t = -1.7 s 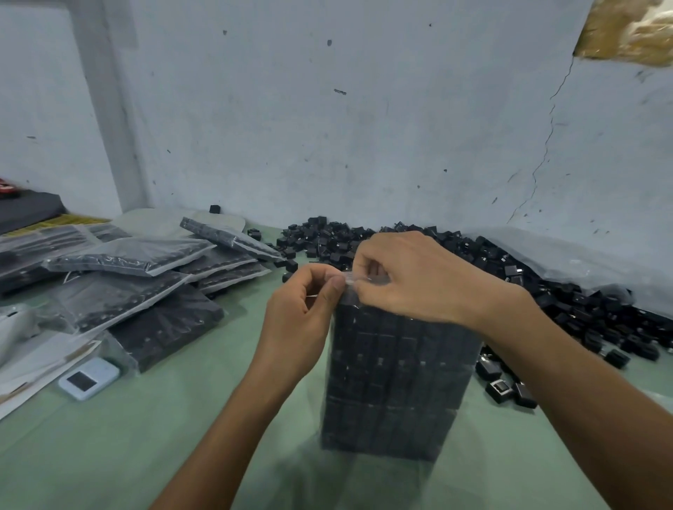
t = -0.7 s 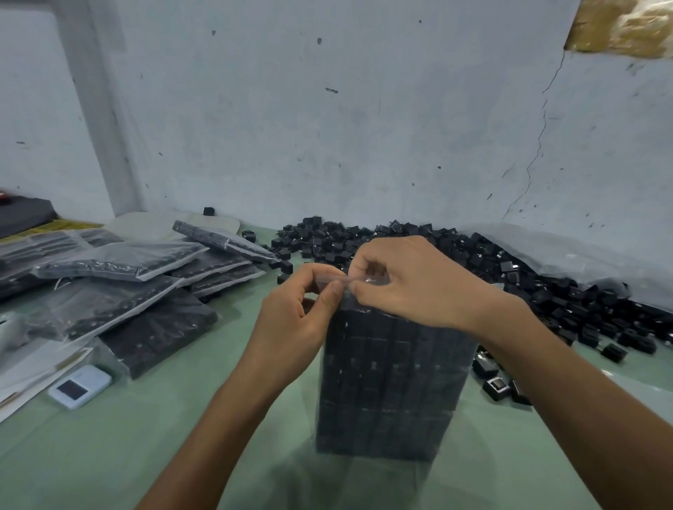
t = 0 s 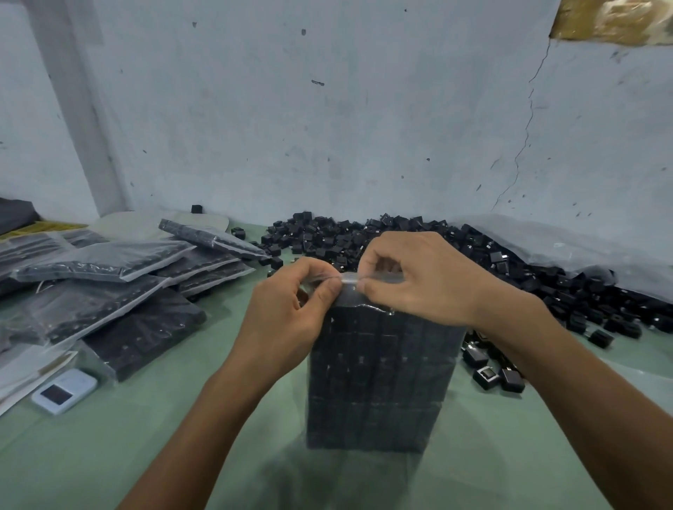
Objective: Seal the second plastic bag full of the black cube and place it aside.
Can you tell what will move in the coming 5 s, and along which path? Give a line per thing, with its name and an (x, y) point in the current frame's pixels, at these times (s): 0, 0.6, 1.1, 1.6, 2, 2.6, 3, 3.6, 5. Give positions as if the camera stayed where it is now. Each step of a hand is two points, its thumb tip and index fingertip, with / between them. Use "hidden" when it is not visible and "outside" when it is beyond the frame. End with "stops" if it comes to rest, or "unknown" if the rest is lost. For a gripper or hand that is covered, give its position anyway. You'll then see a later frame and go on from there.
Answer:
left hand: (337, 281)/(340, 285) (348, 288)/(352, 289) (346, 286)/(348, 285) (371, 284)/(369, 289) (403, 279)/(402, 283) (379, 280)/(381, 285) (377, 280)/(377, 283) (379, 283)/(380, 285) (385, 281)/(385, 286)
right hand: (357, 284)/(365, 285) (350, 295)/(372, 286) (394, 293)/(400, 290) (425, 290)/(428, 291) (408, 295)/(414, 285) (398, 283)/(403, 282) (386, 286)/(397, 285) (429, 291)/(433, 289) (505, 290)/(509, 290)

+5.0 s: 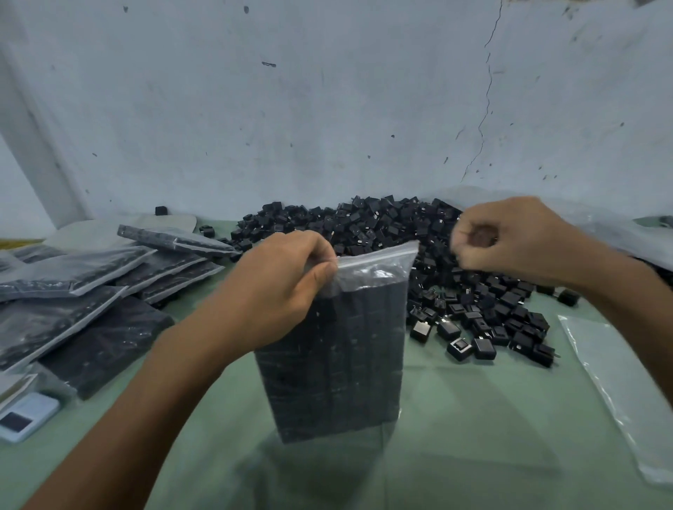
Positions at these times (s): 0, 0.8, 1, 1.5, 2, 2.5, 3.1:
left hand: (333, 267)/(333, 272) (332, 271)/(326, 270) (286, 280)/(282, 281) (236, 289)/(235, 292) (331, 278)/(324, 274) (334, 264)/(330, 267) (327, 260)/(318, 274)
right hand: (457, 262)/(460, 262) (368, 269)/(376, 270) (366, 265)/(374, 270) (388, 274)/(386, 273) (385, 265)/(388, 265) (342, 265)/(348, 269) (378, 256)/(379, 264)

